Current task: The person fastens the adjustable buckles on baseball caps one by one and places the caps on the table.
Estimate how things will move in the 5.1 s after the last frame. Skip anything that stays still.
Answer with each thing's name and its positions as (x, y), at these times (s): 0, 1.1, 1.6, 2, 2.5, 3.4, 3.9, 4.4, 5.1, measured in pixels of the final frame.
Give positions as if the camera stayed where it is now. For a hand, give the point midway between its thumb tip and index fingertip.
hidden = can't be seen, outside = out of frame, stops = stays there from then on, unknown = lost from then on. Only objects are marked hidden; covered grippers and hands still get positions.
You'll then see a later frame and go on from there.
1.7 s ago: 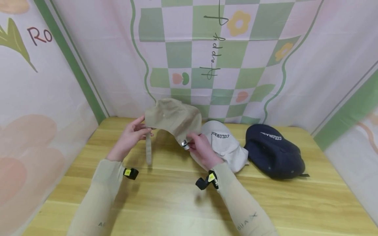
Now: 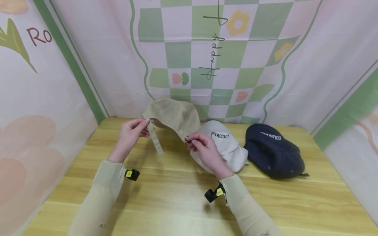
left hand: (158, 121) (166, 125) (171, 126) (175, 122) (178, 120) (182, 129) (183, 131) (186, 132) (185, 136)

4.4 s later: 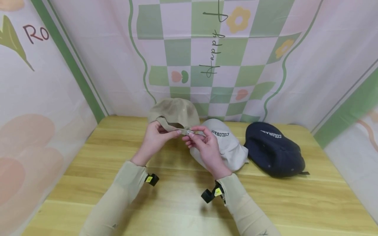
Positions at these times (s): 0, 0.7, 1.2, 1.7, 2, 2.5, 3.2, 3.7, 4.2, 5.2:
left hand: (186, 131) (185, 135) (183, 135) (189, 133) (191, 133) (191, 134) (192, 133) stops

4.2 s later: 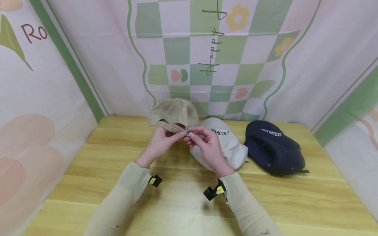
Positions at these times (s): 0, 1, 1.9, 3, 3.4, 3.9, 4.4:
left hand: (194, 132) (194, 131) (174, 115) (178, 120) (181, 121) (183, 122) (186, 124)
right hand: (197, 132) (200, 131) (205, 133) (214, 132) (205, 132) (200, 135) (208, 136)

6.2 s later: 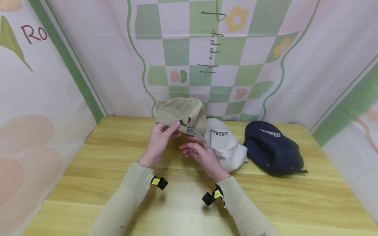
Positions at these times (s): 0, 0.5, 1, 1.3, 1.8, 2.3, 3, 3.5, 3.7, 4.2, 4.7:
khaki baseball cap: (182, 115) (182, 116) (183, 115) (183, 115) (183, 115) (184, 116) (180, 123) (178, 124) (177, 123) (175, 126) (175, 126)
left hand: (188, 123) (188, 124) (190, 125) (190, 126) (183, 122) (166, 117) (169, 120) (162, 116) stops
right hand: (193, 140) (190, 136) (199, 129) (200, 129) (202, 129) (203, 131) (207, 131) (211, 125) (214, 122) (211, 123) (210, 123)

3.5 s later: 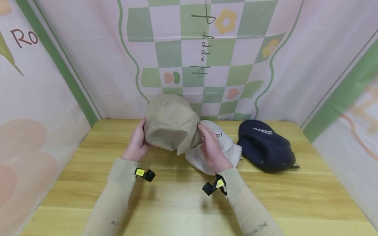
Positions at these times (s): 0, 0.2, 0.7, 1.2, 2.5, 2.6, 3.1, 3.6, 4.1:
khaki baseball cap: (172, 125) (171, 124) (169, 127) (169, 126) (158, 133) (157, 135) (156, 140) (155, 143) (155, 144)
left hand: (156, 117) (156, 118) (157, 119) (154, 118) (146, 124) (145, 125) (144, 130) stops
right hand: (205, 124) (207, 122) (204, 123) (203, 123) (187, 128) (185, 130) (183, 135) (180, 138) (178, 139)

